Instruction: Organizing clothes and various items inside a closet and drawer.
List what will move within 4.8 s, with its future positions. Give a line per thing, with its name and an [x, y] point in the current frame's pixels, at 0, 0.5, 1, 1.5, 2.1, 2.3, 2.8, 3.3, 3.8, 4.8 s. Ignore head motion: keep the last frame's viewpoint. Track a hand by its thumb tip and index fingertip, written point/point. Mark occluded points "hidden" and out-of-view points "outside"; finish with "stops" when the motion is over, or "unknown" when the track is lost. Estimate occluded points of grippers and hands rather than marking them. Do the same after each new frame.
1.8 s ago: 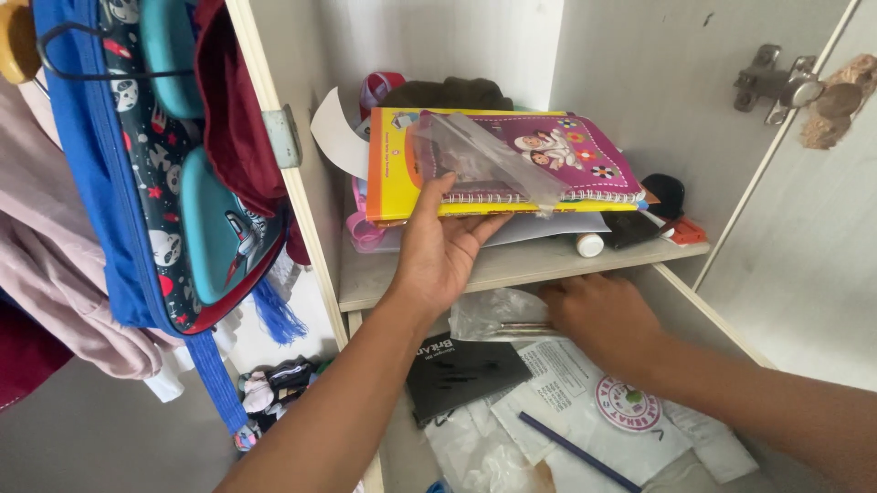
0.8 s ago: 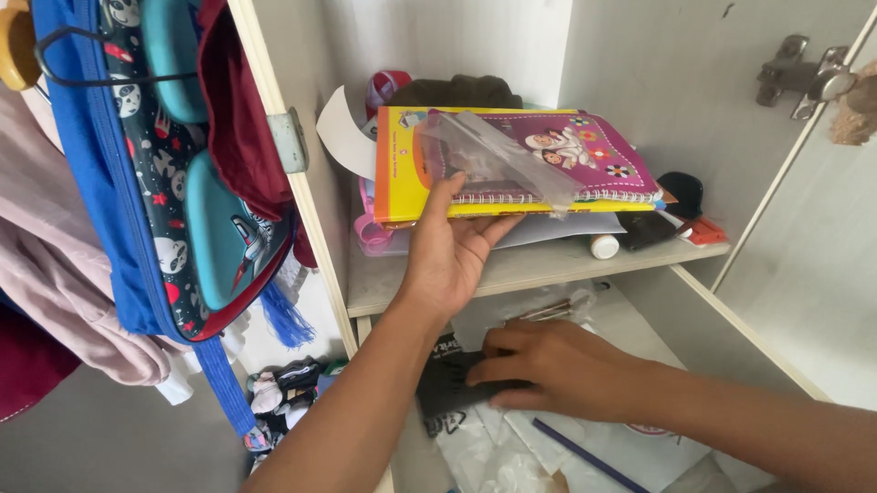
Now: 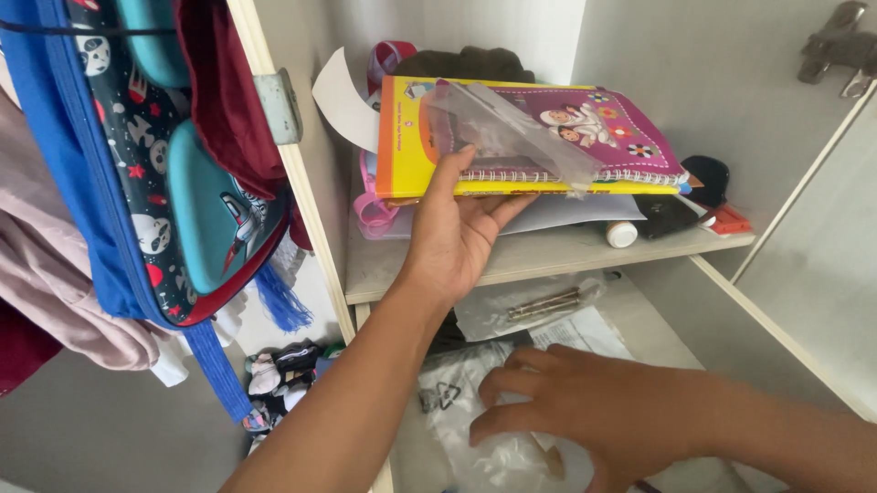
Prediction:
stack of yellow and purple notebooks: [525, 138] [525, 142] [522, 137] [522, 133] [517, 131] [521, 129] [524, 155] [569, 237] stops
white plastic bag with round logo: [586, 342] [580, 340] [563, 368] [563, 368] [563, 368] [563, 368] [563, 368] [563, 368] hidden hidden
crumpled clear plastic bag: [482, 418] [464, 387] [457, 412] [458, 401] [458, 401] [458, 401] [458, 401] [458, 401] hidden hidden
left hand: [466, 148]/[491, 141] [466, 151]/[493, 143] [461, 148]/[492, 141] [460, 143]/[488, 138] [458, 130]/[469, 143] [457, 125]/[468, 149] [430, 213]/[437, 211] [392, 409]/[360, 324] outside outside
right hand: outside/[480, 445] [549, 420]/[483, 367] [532, 484]/[488, 408] outside/[530, 491] [526, 456]/[551, 454] [519, 429]/[546, 424] [534, 372]/[539, 368] [472, 458]/[452, 347] outside outside

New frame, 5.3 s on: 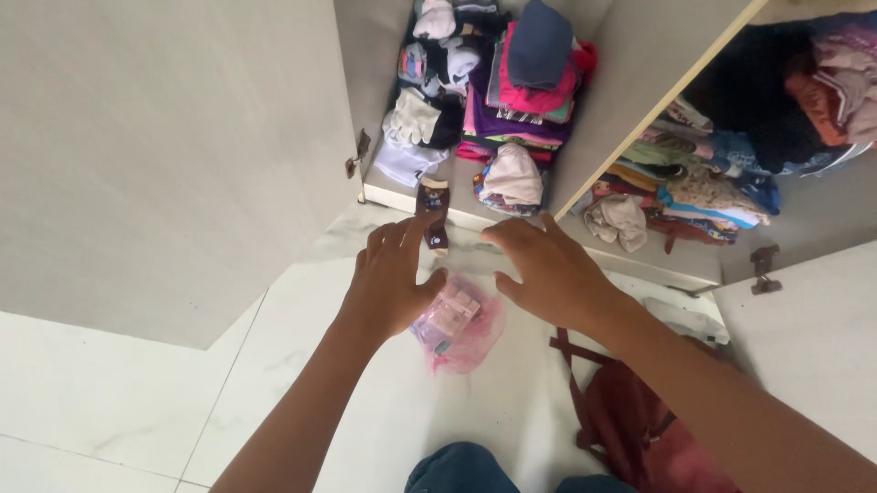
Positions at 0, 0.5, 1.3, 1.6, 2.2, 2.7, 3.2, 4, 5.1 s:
pink plastic bag of small items: [458, 323] [458, 323] [456, 306] [463, 298] [483, 305] [566, 277] hidden hidden hidden
left hand: [442, 276]/[434, 213] [446, 319]/[423, 273] [430, 321]/[425, 321] [439, 297]/[437, 297] [457, 259]/[433, 261] [525, 154]/[568, 134] unknown
right hand: [499, 279]/[488, 236] [476, 318]/[468, 272] [477, 317]/[478, 306] [487, 296]/[491, 298] [520, 264]/[527, 271] [681, 180]/[692, 188] unknown

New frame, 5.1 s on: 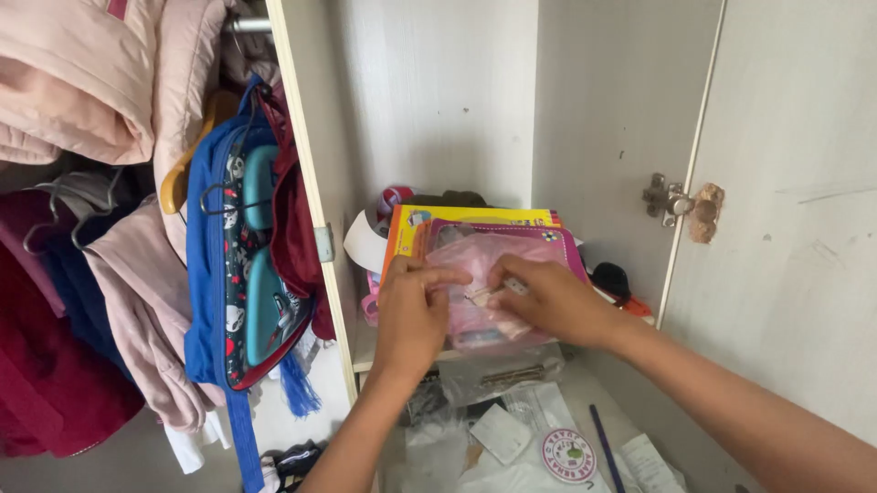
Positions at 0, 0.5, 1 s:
small cream box: hidden [491, 292] [509, 280]
left hand: [439, 290]/[462, 273] [501, 329]/[451, 250] [495, 346]/[465, 267]
right hand: [497, 304]/[498, 285] [505, 320]/[481, 267] [510, 296]/[510, 273]

